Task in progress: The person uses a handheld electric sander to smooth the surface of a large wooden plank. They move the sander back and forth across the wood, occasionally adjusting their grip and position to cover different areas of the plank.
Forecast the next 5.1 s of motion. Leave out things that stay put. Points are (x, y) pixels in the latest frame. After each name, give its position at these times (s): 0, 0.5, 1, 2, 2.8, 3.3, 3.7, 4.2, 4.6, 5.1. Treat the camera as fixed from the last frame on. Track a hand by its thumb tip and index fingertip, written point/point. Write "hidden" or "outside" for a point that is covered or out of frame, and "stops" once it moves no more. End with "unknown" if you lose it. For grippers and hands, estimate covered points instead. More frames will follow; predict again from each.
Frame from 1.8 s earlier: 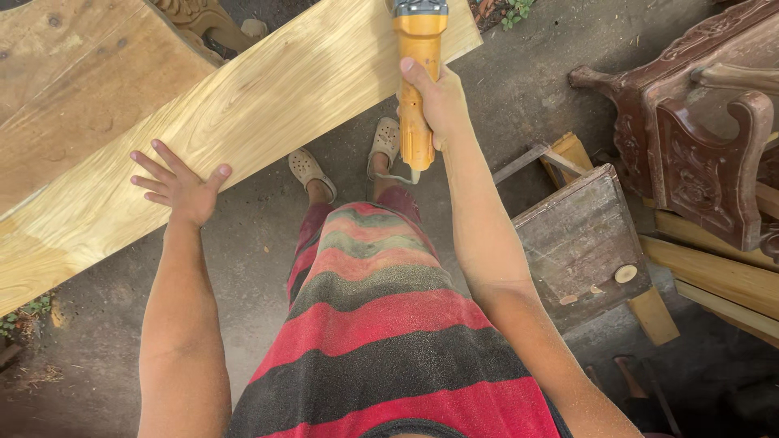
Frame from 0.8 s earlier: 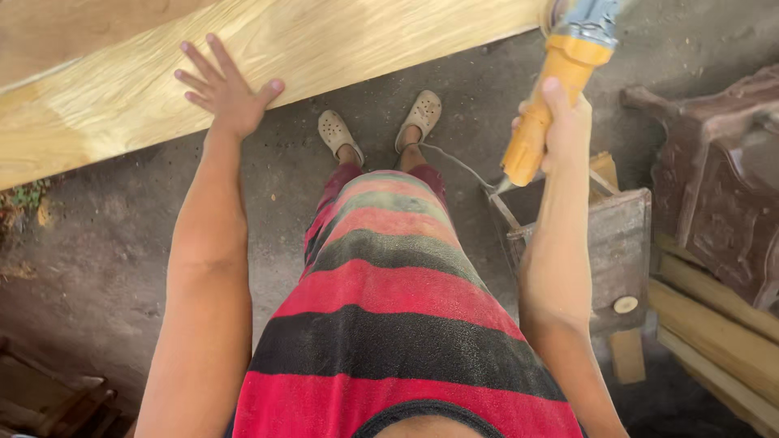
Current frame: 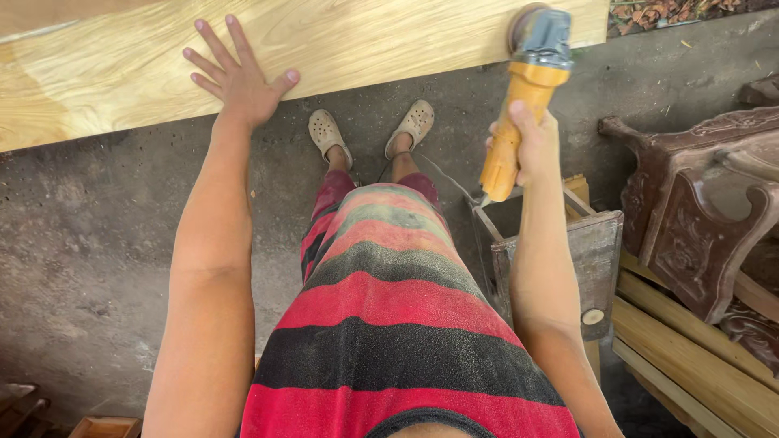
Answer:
orange and grey electric sander: (527, 97) (496, 82) (427, 118) (355, 25) (519, 7) outside outside outside outside outside
left hand: (296, 80)/(224, 24) (290, 87)/(227, 39) (261, 88)/(221, 50) (250, 29)/outside (236, 40)/outside (246, 51)/outside (248, 54)/outside (245, 58)/(173, 1) (242, 58)/(171, 3) (231, 44)/outside
right hand: (514, 103)/(510, 105) (485, 89)/(484, 88) (415, 121)/(418, 127) (340, 33)/(355, 34) (514, 11)/(509, 17) outside/(571, 0) outside/(396, 4) outside outside outside

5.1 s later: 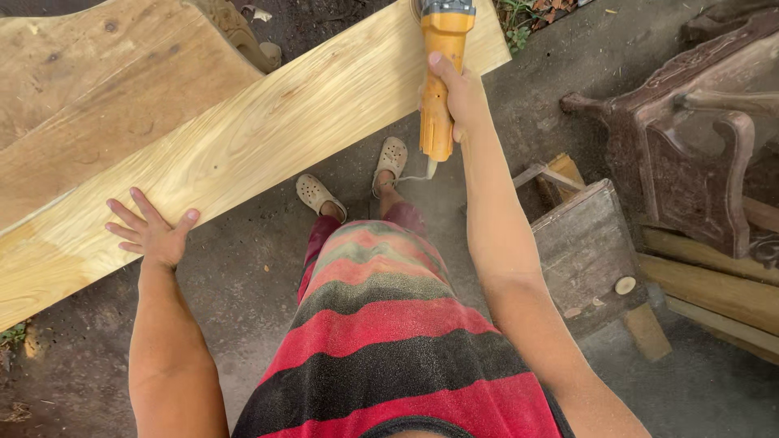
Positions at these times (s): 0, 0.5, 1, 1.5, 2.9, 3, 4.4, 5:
orange and grey electric sander: (443, 63) (488, 87) (346, 177) (274, 174) (204, 211) (237, 196) (374, 161) (304, 209)
left hand: (198, 211)/(128, 189) (194, 212)/(121, 193) (198, 214)/(131, 191) (192, 218)/(152, 185) (94, 312)/(56, 245) (85, 319)/(51, 249) (180, 235)/(112, 193) (187, 248)/(113, 195)
right hand: (436, 51)/(430, 64) (482, 90)/(472, 97) (334, 188)/(343, 185) (260, 180)/(275, 178) (188, 219)/(210, 212) (221, 199)/(239, 196) (363, 156)/(367, 153) (294, 220)/(303, 217)

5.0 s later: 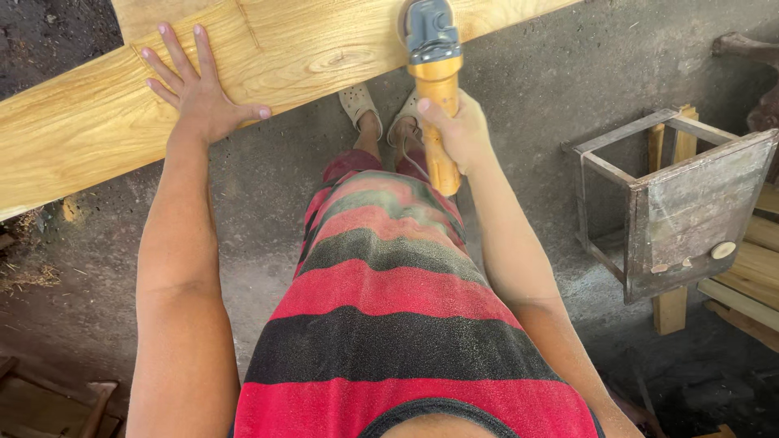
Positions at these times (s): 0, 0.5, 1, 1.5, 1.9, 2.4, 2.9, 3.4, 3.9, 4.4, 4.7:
orange and grey electric sander: (436, 91) (460, 92) (420, 102) (378, 118) (482, 83) (344, 82) (382, 40) (418, 16) (456, 18) (475, 28) (478, 41)
left hand: (270, 119)/(194, 29) (255, 88)/(204, 26) (260, 87)/(208, 25) (259, 87)/(203, 17) (255, 91)/(196, 17) (256, 109)/(191, 19) (253, 115)/(189, 26) (250, 116)/(186, 26) (246, 113)/(179, 25) (246, 109)/(178, 20) (246, 105)/(177, 16)
right hand: (424, 104)/(428, 104) (446, 99)/(448, 99) (407, 106)/(412, 106) (371, 132)/(378, 125) (464, 82)/(463, 86) (328, 95)/(340, 90) (367, 45)/(377, 53) (400, 12)/(409, 22) (442, 21)/(446, 28) (462, 29)/(464, 34) (460, 46)/(463, 51)

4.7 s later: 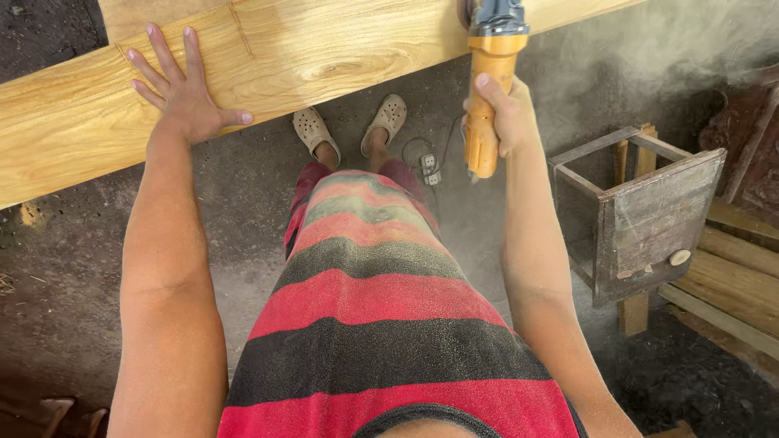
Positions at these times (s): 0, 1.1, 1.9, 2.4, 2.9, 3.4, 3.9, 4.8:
orange and grey electric sander: (491, 73) (304, 142) (257, 138) (338, 115) (296, 125) (500, 79) (389, 69) (396, 24)
long light wooden plank: (389, 30) (389, 30) (369, 29) (326, 44) (372, 38) (426, 23) outside outside
left hand: (252, 122)/(184, 31) (107, 122)/(53, 96) (86, 126)/(0, 112) (123, 115)/(15, 97) (154, 117)/(54, 53) (149, 122)/(39, 54) (159, 129)/(58, 59) (164, 136)/(68, 67)
right hand: (475, 78)/(474, 80) (290, 156)/(302, 151) (245, 156)/(260, 149) (322, 116)/(334, 116) (289, 141)/(300, 135) (491, 74)/(487, 78) (377, 81)/(384, 79) (381, 33)/(391, 37)

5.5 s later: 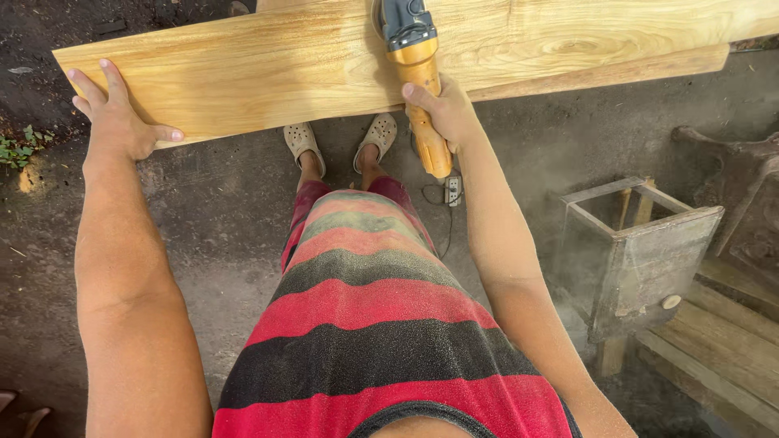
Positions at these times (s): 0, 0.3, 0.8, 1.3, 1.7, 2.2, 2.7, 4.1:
orange and grey electric sander: (417, 75) (527, 60) (474, 90) (523, 92) (509, 115) (530, 104) (481, 123) (542, 73)
long light wooden plank: (609, 27) (614, 32) (609, 37) (617, 38) (623, 40) (599, 55) (582, 58) (606, 45)
left hand: (182, 143)/(100, 60) (180, 145)/(98, 63) (184, 142)/(103, 58) (185, 142)/(104, 58) (185, 137)/(104, 56) (181, 139)/(97, 60) (179, 141)/(94, 60) (171, 149)/(84, 70)
right hand: (411, 86)/(414, 86) (519, 55)/(512, 63) (463, 98)/(462, 102) (516, 93)/(512, 98) (500, 119)/(497, 120) (521, 104)/(517, 108) (471, 133)/(470, 132) (533, 63)/(524, 72)

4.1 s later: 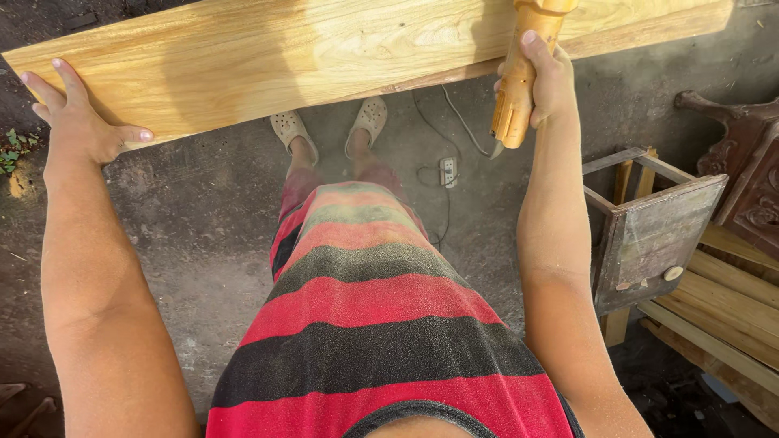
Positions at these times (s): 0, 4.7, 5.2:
orange and grey electric sander: (531, 46) (163, 165) (227, 154)
right hand: (520, 36)/(512, 46) (152, 181)/(172, 172) (210, 166)/(225, 159)

